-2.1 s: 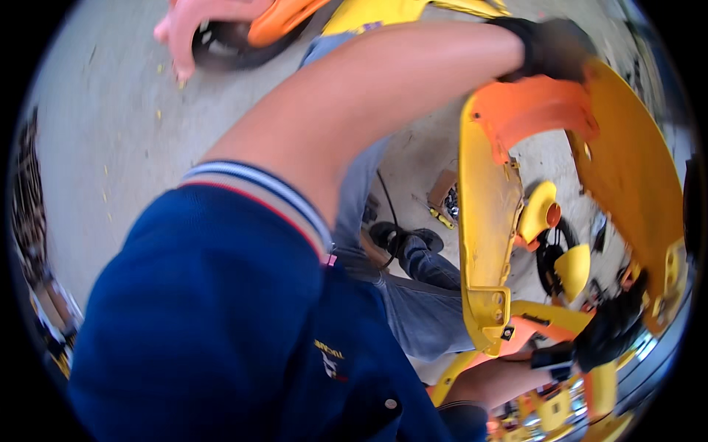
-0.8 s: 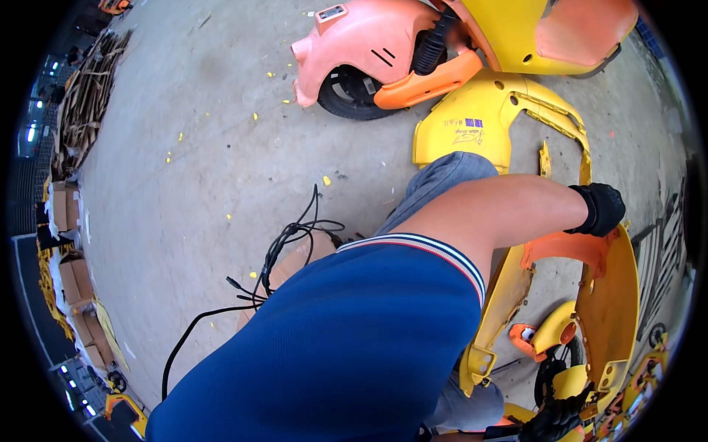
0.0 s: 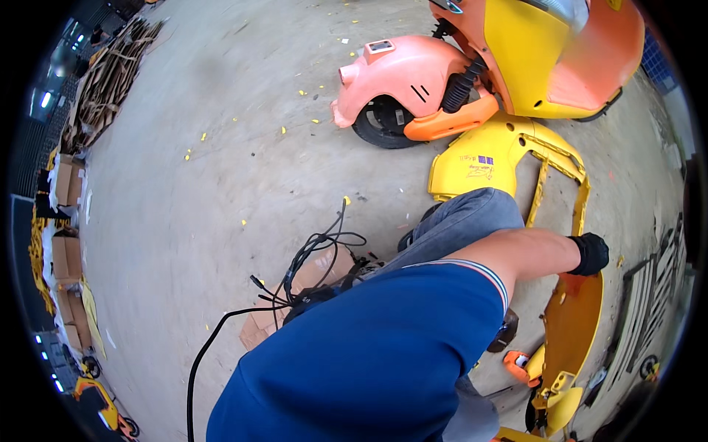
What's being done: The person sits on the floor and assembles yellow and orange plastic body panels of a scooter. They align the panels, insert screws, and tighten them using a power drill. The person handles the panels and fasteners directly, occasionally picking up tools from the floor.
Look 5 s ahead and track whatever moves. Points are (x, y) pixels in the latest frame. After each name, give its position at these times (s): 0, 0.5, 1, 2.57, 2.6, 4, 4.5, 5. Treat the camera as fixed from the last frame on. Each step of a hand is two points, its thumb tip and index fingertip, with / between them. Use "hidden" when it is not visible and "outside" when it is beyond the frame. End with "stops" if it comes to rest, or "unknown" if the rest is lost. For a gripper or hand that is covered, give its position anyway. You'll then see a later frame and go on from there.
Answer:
yellow and orange U-shaped scooter body panel: (575, 287) (569, 288) (561, 292) (553, 263) (554, 262) (563, 281) stops
left hand: (592, 270)/(590, 265) (582, 283)/(582, 271) (581, 277)/(582, 273) (489, 116)/(486, 65) (474, 116)/(472, 64) (357, 186)/(355, 185) (414, 162)/(411, 159) (395, 107)/(441, 124)

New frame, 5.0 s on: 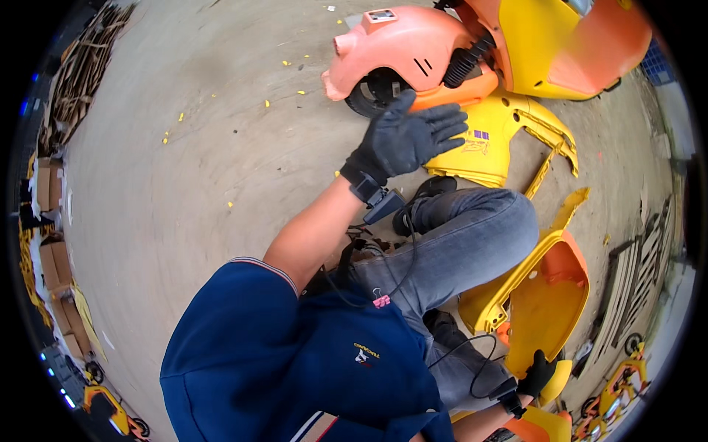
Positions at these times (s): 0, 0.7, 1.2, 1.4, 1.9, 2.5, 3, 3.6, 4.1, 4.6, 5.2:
yellow and orange U-shaped scooter body panel: (560, 261) (562, 260) (564, 251) (560, 265) (561, 266) (567, 258) (564, 256) (558, 248) (560, 254) (554, 250) (545, 237)
left hand: (410, 89)/(457, 110) (433, 88)/(483, 122) (563, 336)/(569, 315) (563, 384)/(578, 366) (548, 362)/(577, 342) (581, 246)/(586, 229) (572, 243)/(589, 245) (577, 237)/(581, 238) (576, 237)/(580, 237) (579, 226)/(584, 231) (583, 232)/(587, 234)
right hand: (541, 352)/(547, 346) (539, 352)/(545, 349) (544, 351)/(548, 352) (540, 358)/(547, 358) (542, 344)/(552, 337) (539, 348)/(548, 345) (542, 338)/(558, 338) (546, 341)/(574, 334) (545, 362)/(579, 347) (531, 364)/(548, 362) (484, 332)/(488, 327)

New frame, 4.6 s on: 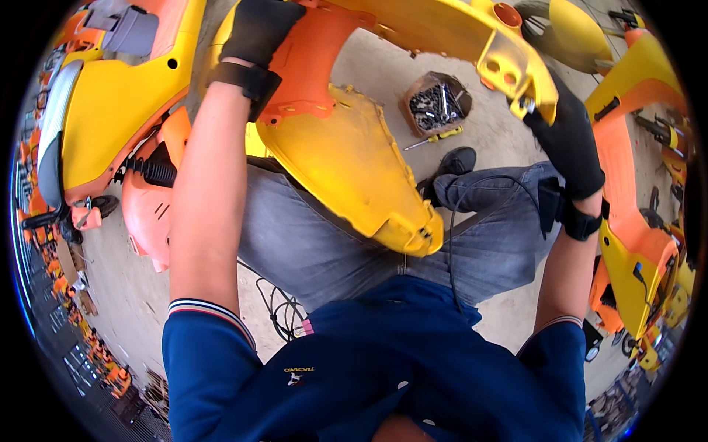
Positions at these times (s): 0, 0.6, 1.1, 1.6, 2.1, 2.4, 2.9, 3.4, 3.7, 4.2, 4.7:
left hand: (294, 7)/outside outside (318, 5)/outside (307, 1)/outside (328, 4)/outside (330, 8)/(331, 1) (338, 5)/(330, 2) outside stops
right hand: (516, 103)/(526, 66) (479, 120)/(475, 112) (439, 154)/(436, 145) (445, 142)/(442, 139) (418, 118)/(420, 112) (418, 110)/(423, 100) (444, 113)/(446, 109) (437, 104)/(435, 99) (431, 109)/(434, 107) (437, 108)/(439, 111) (423, 116)/(426, 111)

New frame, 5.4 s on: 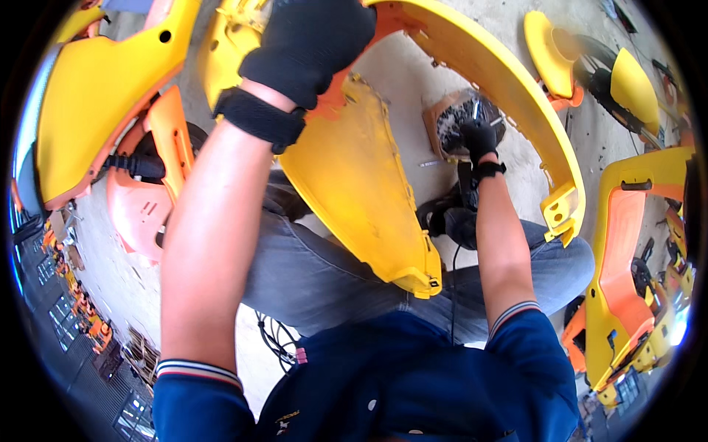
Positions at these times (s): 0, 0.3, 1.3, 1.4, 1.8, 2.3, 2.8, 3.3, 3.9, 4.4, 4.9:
yellow and orange U-shaped scooter body panel: (343, 75) (352, 55) (350, 54) (350, 55) (358, 55) (357, 50) (360, 53) (360, 56) (369, 59) (371, 59) (380, 65)
metal screwdriver bit: (476, 112) (478, 120) (462, 190) (458, 196) (441, 143) (428, 97) (419, 102) hidden hidden hidden hidden
left hand: outside outside outside outside outside (386, 0)/outside outside (393, 3)/outside (397, 7)/outside (399, 9)/outside (405, 17)/(403, 6)
right hand: (465, 129)/(464, 131) (466, 136)/(467, 137) (460, 86)/(438, 64) (459, 85)/(437, 62) (436, 41)/(423, 32) (420, 18)/(411, 15) (424, 19)/(412, 12) (410, 24)/(408, 12) (412, 18)/(410, 10) (418, 26)/(414, 16) (426, 22)/(416, 19)

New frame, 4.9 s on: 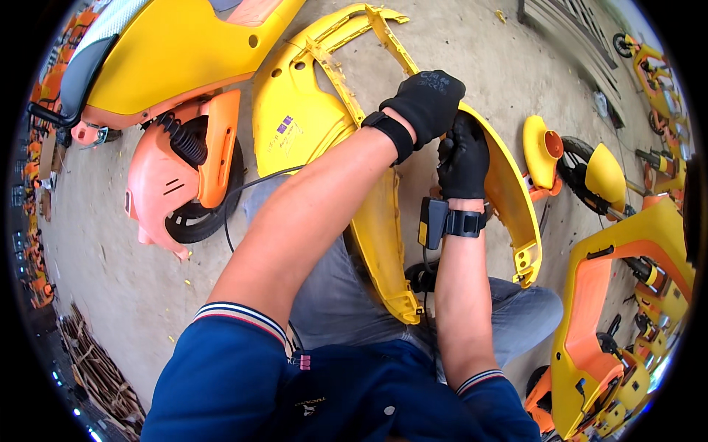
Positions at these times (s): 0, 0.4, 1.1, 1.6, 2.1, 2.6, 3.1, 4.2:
yellow and orange U-shaped scooter body panel: (423, 138) (423, 136) (422, 140) (421, 140) (426, 145) (426, 145) (428, 134) (437, 143)
right hand: (462, 116)/(455, 111) (460, 114)/(452, 116) (456, 113)/(450, 114) (457, 115)/(450, 114) (458, 118)/(451, 116) (457, 117)/(450, 114) (459, 155)/(453, 149) (467, 181)/(456, 179)

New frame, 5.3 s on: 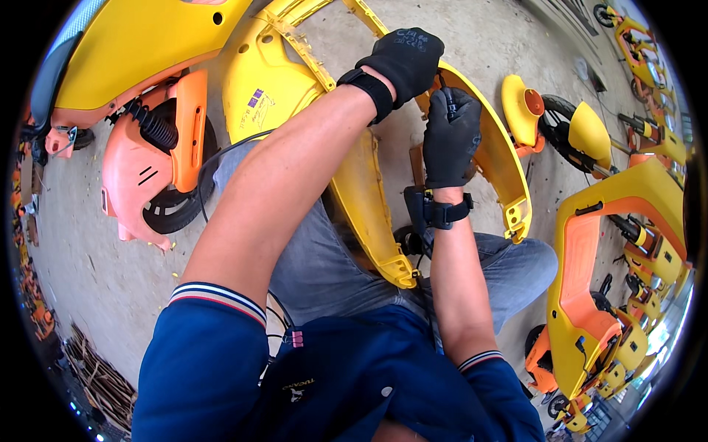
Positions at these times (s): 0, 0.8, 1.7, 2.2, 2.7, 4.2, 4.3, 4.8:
yellow and orange U-shaped scooter body panel: (412, 99) (413, 100) (412, 102) (373, 109) (370, 106) (384, 101) (387, 103) (406, 111)
metal screwdriver bit: (448, 97) (455, 100) (455, 103) (434, 100) hidden hidden hidden hidden
right hand: (439, 95)/(448, 95) (446, 94)/(442, 103) (444, 95)/(441, 102) (429, 93)/(431, 94) (432, 91)/(428, 93) (434, 95)/(429, 106) (438, 96)/(430, 109) (437, 104)/(434, 107)

